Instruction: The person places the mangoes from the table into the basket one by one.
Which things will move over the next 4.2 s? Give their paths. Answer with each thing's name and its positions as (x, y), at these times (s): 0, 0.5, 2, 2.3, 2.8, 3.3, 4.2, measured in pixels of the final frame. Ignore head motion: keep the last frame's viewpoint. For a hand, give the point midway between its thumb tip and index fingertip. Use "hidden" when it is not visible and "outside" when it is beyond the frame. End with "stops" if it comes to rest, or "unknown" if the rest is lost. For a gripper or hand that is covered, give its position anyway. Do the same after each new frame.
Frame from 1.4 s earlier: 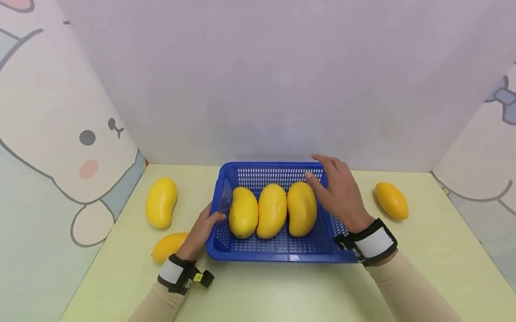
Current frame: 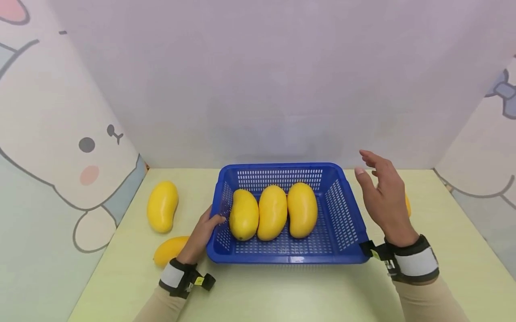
small orange-yellow mango: (406, 204) (406, 204) (406, 204) (406, 204) (406, 204) (406, 204) (390, 192)
right hand: (362, 160) (377, 163) (378, 181) (380, 182) (391, 181) (396, 183) (388, 189)

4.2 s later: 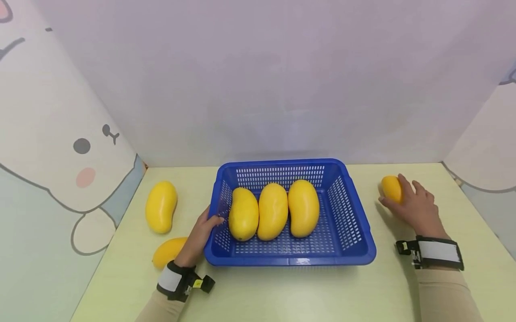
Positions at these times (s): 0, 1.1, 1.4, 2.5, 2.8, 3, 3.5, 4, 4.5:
small orange-yellow mango: (394, 191) (394, 192) (393, 192) (402, 181) (402, 178) (401, 176) (397, 176) (389, 177) (377, 180)
right hand: (393, 185) (395, 189) (395, 189) (404, 177) (405, 173) (404, 172) (400, 171) (392, 171) (381, 173)

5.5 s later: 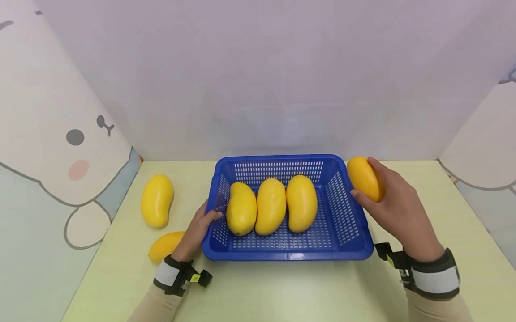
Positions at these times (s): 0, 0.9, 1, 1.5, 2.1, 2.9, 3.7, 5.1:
small orange-yellow mango: (365, 179) (361, 177) (359, 177) (341, 178) (333, 176) (323, 179) (321, 182) (319, 182)
right hand: (364, 175) (359, 174) (357, 175) (340, 176) (331, 173) (323, 176) (321, 179) (318, 179)

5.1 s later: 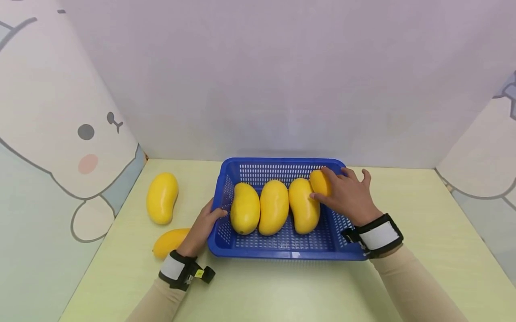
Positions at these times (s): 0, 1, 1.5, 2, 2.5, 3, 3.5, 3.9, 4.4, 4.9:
right hand: (321, 182) (325, 186) (324, 186) (323, 185) (322, 184) (322, 178) (326, 174) (337, 169) (351, 170) (369, 168)

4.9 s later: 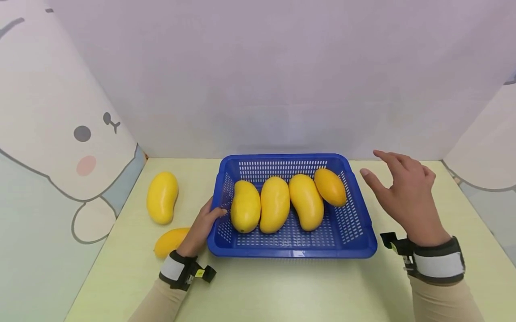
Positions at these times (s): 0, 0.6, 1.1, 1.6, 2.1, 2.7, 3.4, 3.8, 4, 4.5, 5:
left hand: (228, 199) (228, 199) (228, 198) (228, 198) (228, 199) (228, 199) (228, 199) (228, 199) (227, 199) (212, 188) (195, 192)
right hand: (372, 164) (377, 168) (377, 168) (383, 166) (371, 168) (349, 177) stops

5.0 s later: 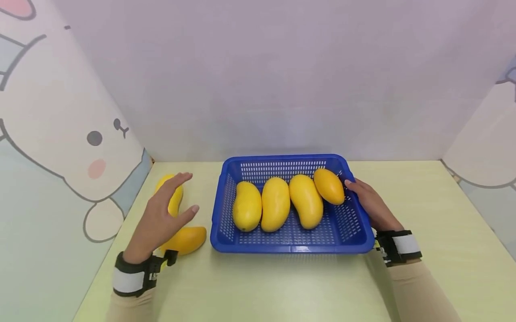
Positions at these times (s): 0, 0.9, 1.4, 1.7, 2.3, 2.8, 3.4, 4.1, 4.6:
small orange-yellow mango: (184, 241) (184, 241) (184, 241) (184, 241) (191, 240) (191, 240) (188, 235) (186, 225) (197, 224)
left hand: (199, 191) (201, 221) (205, 231) (203, 238) (197, 240) (196, 239) (195, 232) (194, 221) (206, 222)

